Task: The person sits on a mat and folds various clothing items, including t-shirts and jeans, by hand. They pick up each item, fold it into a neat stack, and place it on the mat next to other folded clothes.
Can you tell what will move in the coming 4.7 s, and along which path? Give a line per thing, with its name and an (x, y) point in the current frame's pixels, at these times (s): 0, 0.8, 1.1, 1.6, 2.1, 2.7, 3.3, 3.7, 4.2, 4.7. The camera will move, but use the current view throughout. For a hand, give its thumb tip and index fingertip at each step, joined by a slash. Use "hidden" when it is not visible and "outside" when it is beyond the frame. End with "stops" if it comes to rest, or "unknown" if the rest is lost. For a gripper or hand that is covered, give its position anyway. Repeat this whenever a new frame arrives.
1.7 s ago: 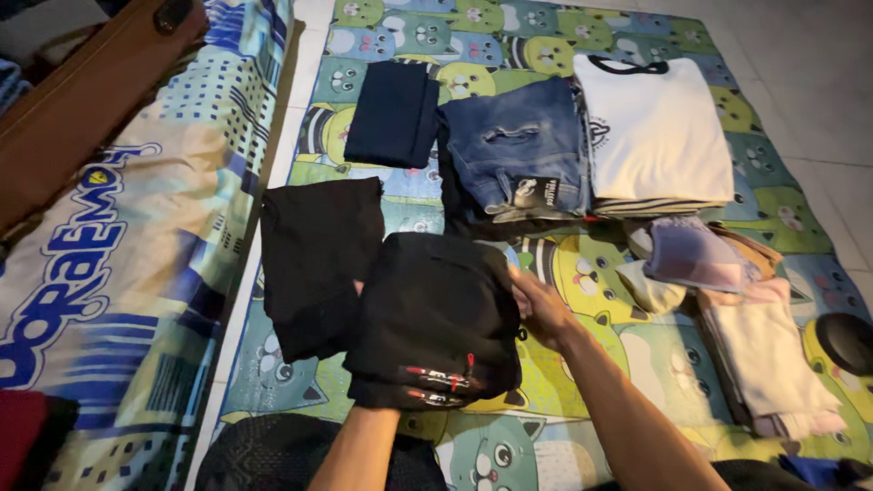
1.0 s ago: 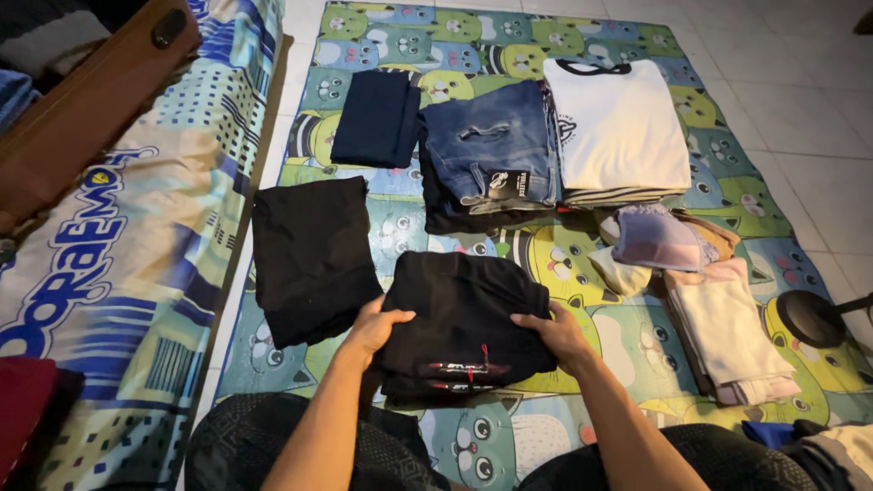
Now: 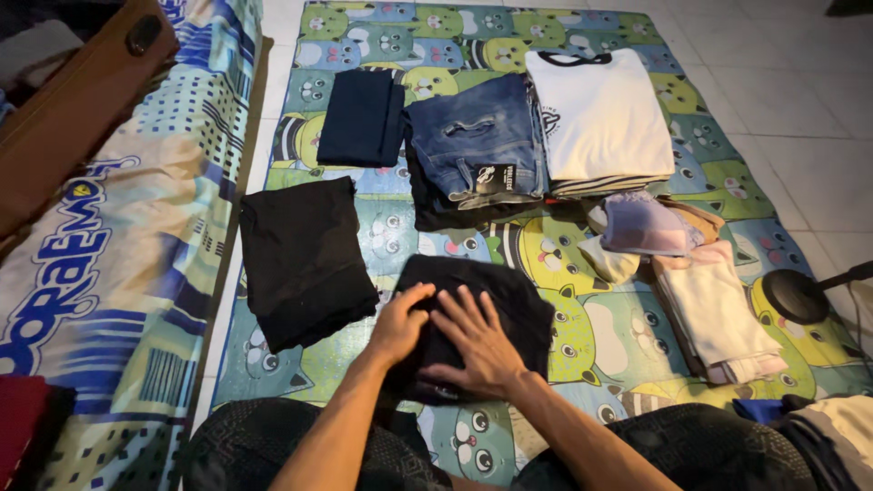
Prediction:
black shorts with red and white print: (471, 325) (562, 322) (577, 309) (587, 306) stops
blue ripped jeans: (476, 139) (476, 139) (476, 139) (476, 139) (476, 139) (479, 144) (481, 139) (485, 122) (444, 285) (428, 301)
left hand: (428, 312)/(433, 286) (446, 344)/(428, 296) (447, 342)/(428, 294) (446, 345)/(429, 294) (442, 353)/(434, 290) (440, 349)/(430, 287) (441, 349)/(428, 287) (442, 336)/(426, 291) (369, 298)/(366, 279) (362, 309)/(345, 308)
right hand: (432, 375)/(436, 313) (488, 320)/(513, 279) (509, 293)/(535, 259) (520, 284)/(551, 257) (501, 182)/(518, 167) (437, 180)/(452, 140) (470, 159)/(479, 146) (519, 149)/(524, 127) (512, 350)/(474, 313) (471, 363)/(470, 316)

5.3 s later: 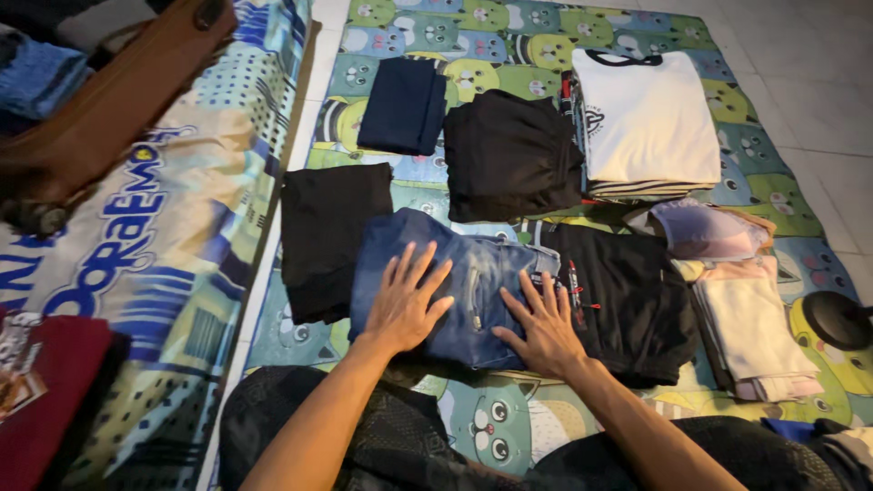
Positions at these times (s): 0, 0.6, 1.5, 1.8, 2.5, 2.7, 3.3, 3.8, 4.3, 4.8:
blue ripped jeans: (454, 291) (452, 289) (384, 272) (325, 268) (332, 274) (320, 265) (335, 269) (333, 268) (325, 270) (335, 267)
left hand: (444, 298)/(440, 260) (497, 407)/(488, 311) (341, 233)/(336, 218) (202, 226)/(198, 207) (220, 239)/(195, 214) (226, 236)/(200, 213) (258, 230)/(239, 218) (222, 239)/(194, 219) stops
right hand: (498, 332)/(506, 289) (527, 307)/(558, 301) (487, 290)/(492, 282) (425, 295)/(442, 278) (404, 256)/(415, 244) (358, 251)/(375, 229) (382, 323)/(403, 268) (468, 285)/(490, 252) (493, 276)/(498, 266) (509, 262)/(512, 259)

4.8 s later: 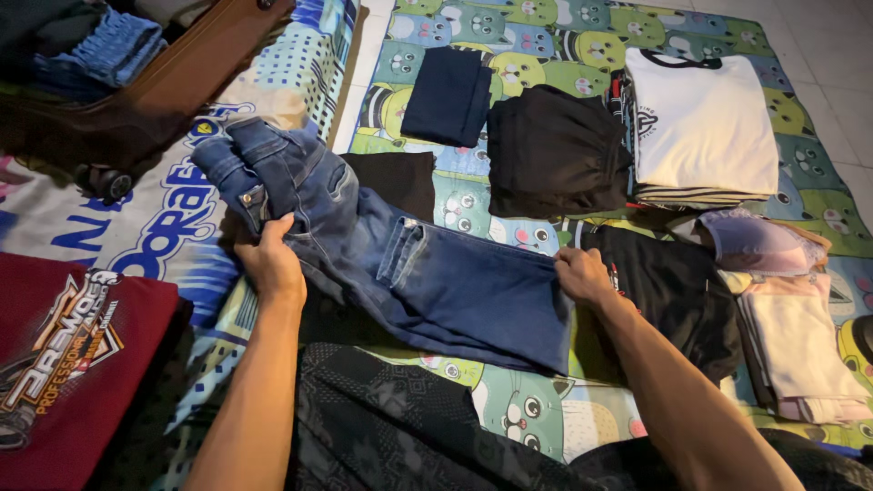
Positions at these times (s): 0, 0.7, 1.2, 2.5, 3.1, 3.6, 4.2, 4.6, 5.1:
blue ripped jeans: (387, 256) (453, 269) (471, 284) (479, 286) (484, 285) (485, 292) stops
left hand: (282, 217)/(258, 200) (412, 263)/(413, 233) (493, 336)/(534, 313) (416, 254)/(397, 260) (429, 256)/(425, 221) (447, 206)/(433, 204) (453, 216)/(442, 204) (446, 207)/(433, 193) (430, 289)/(391, 285)
right hand: (556, 263)/(558, 260) (558, 263)/(551, 279) (559, 269)/(549, 284) (539, 277)/(545, 285) (550, 279)/(558, 286) (545, 270)/(544, 270) (552, 281)/(572, 278) (564, 285)/(582, 279) (552, 300)/(550, 306)

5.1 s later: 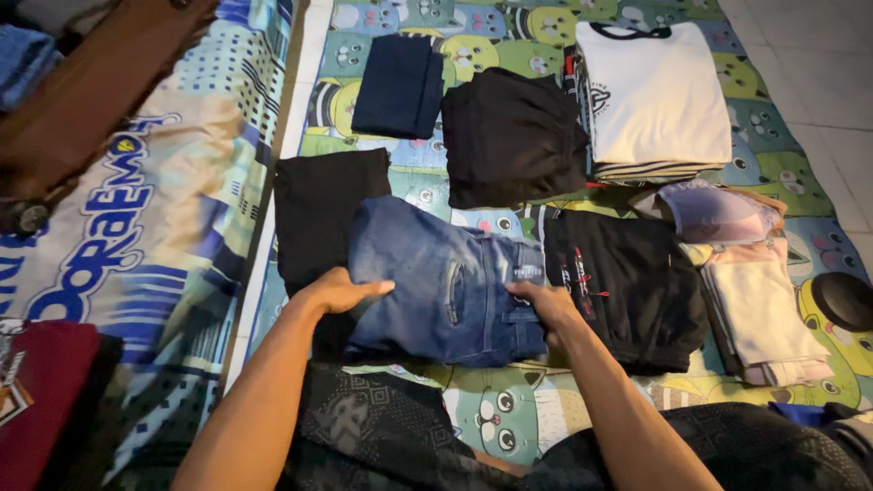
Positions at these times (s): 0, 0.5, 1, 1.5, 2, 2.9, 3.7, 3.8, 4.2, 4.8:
blue ripped jeans: (445, 286) (480, 261) (642, 231) (608, 251) (603, 246) (632, 264) stops
shiny black elastic-waist shorts: (513, 136) (513, 136) (513, 136) (513, 136) (513, 136) (513, 136) (520, 122) (521, 123) (503, 149) (454, 253)
left hand: (387, 288)/(349, 287) (342, 220)/(395, 223) (581, 187)/(561, 167) (568, 278)/(540, 249) (570, 291)/(537, 245) (454, 303)/(441, 238) (447, 297)/(433, 231) (448, 298)/(434, 231) (450, 226)/(433, 216) (412, 236)/(438, 239)
right hand: (512, 287)/(513, 292) (575, 267)/(547, 256) (710, 290)/(691, 273) (644, 321)/(640, 329) (612, 305)/(664, 279) (531, 247)/(539, 225) (500, 160)/(496, 136) (517, 153)/(514, 137) (544, 155)/(530, 138) (487, 295)/(477, 272)

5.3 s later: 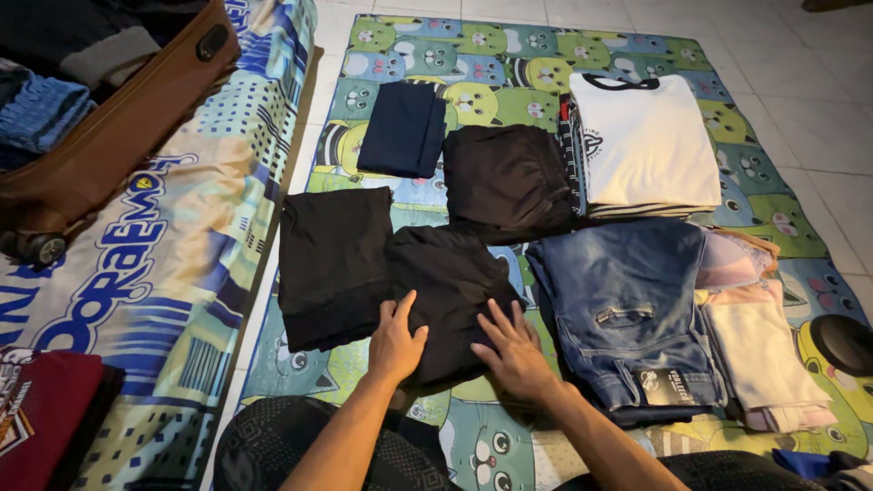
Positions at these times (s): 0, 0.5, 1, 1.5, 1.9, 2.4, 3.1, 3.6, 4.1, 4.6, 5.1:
shiny black elastic-waist shorts: (450, 300) (455, 300) (460, 304) (479, 314) (630, 254) (616, 309) (618, 304) (623, 317) (626, 304) (626, 304) (633, 312)
left hand: (425, 330)/(410, 290) (417, 326)/(401, 289) (429, 320)/(411, 310) (442, 297)/(458, 308) (589, 249)/(598, 243) (599, 351)/(584, 341) (620, 301)/(616, 261) (588, 276)/(579, 256) (482, 202)/(444, 204) (494, 240)/(481, 243) (570, 292)/(551, 287)
right hand: (477, 350)/(481, 315) (491, 339)/(499, 312) (498, 321)/(537, 302) (525, 312)/(520, 316) (692, 267)/(682, 259) (687, 324)/(694, 308) (600, 340)/(637, 270) (598, 315)/(635, 264) (592, 300)/(618, 257) (594, 302)/(622, 258) (569, 328)/(594, 271)

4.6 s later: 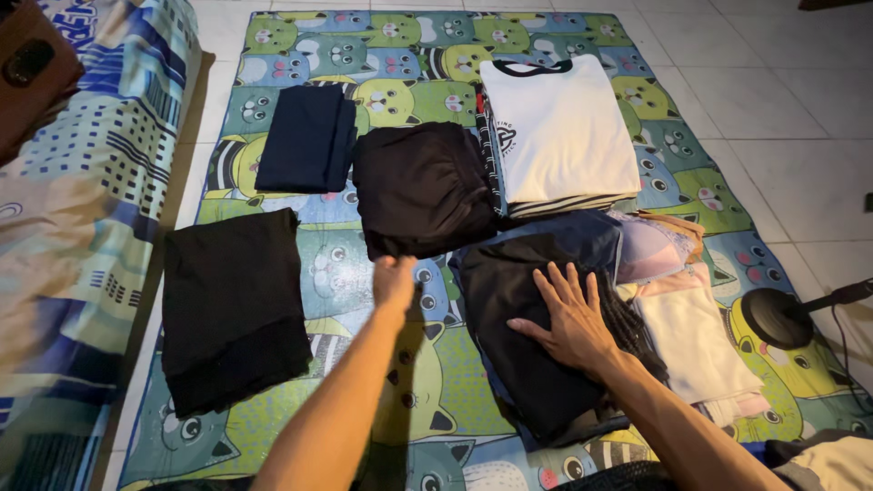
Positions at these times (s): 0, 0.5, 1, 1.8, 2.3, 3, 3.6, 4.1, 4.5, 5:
dark brown-black folded shorts: (424, 185) (424, 185) (424, 185) (407, 189) (384, 191) (268, 333) (234, 313) (219, 321) (220, 314) (223, 306)
left hand: (411, 261)/(400, 265) (494, 312)/(477, 306) (330, 304)/(308, 275) (302, 325)/(271, 283) (293, 311)/(259, 282) (156, 305)/(242, 274) (180, 334)/(182, 333) (191, 310)/(167, 285) (231, 320)/(211, 291) (291, 296)/(263, 262)
right hand: (516, 325)/(542, 270) (488, 364)/(510, 293) (482, 338)/(500, 290) (373, 225)/(373, 193) (409, 168)/(412, 173) (327, 303)/(353, 274) (302, 312)/(308, 317) (249, 329)/(263, 284) (229, 377)/(236, 321) (371, 220)/(377, 197)

